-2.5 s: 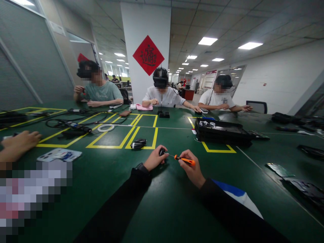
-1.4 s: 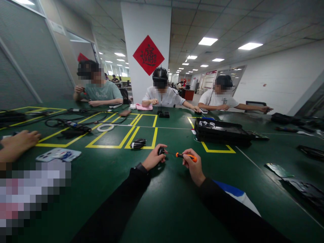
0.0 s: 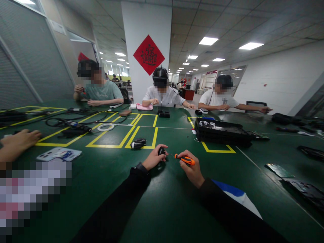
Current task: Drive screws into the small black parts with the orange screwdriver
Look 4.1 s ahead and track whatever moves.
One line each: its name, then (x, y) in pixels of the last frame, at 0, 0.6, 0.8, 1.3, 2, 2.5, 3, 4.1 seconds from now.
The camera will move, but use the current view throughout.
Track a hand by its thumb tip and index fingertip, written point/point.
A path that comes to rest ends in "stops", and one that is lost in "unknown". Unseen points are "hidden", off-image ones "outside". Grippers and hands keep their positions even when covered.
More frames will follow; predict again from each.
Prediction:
left hand: (165, 156)/(167, 148) (164, 150)/(166, 147) (163, 148)/(164, 146) (163, 148)/(164, 147) (163, 149)/(164, 146) (163, 147)/(164, 146) (162, 149)/(164, 147) (161, 146)/(167, 150)

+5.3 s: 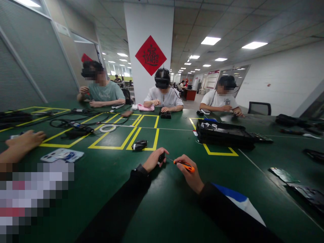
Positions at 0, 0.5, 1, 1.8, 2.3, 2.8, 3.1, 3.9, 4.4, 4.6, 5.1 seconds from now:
right hand: (179, 164)/(178, 163) (180, 166)/(179, 164) (180, 165)/(179, 163) (183, 160)/(181, 158) (182, 161)/(180, 159) (182, 162)/(184, 162) (182, 162)/(184, 162) (183, 163)/(184, 162) (184, 159)/(183, 161) (184, 159)/(182, 157) (181, 166)/(179, 166)

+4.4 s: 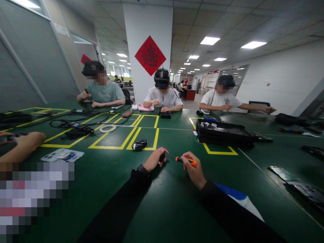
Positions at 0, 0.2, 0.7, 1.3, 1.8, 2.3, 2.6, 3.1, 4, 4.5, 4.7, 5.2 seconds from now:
right hand: (184, 158)/(183, 160) (184, 158)/(182, 157) (181, 165)/(179, 165) (180, 164)/(179, 164) (180, 163)/(178, 164) (179, 164)/(178, 163) (181, 161)/(180, 160) (177, 169)/(175, 164) (178, 168)/(179, 166) (181, 161)/(181, 160) (181, 163)/(182, 163) (181, 165)/(181, 164)

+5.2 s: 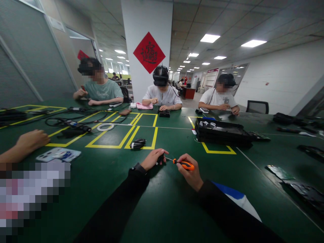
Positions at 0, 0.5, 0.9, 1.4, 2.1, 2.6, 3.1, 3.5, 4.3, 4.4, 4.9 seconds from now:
right hand: (179, 164)/(179, 163) (178, 165)/(178, 164) (179, 165)/(179, 164) (180, 162)/(179, 161) (181, 164)/(181, 161) (179, 161)/(175, 159) (176, 166)/(173, 165) (177, 165)/(175, 162) (178, 165)/(176, 161) (178, 165)/(175, 161) (180, 162)/(178, 159)

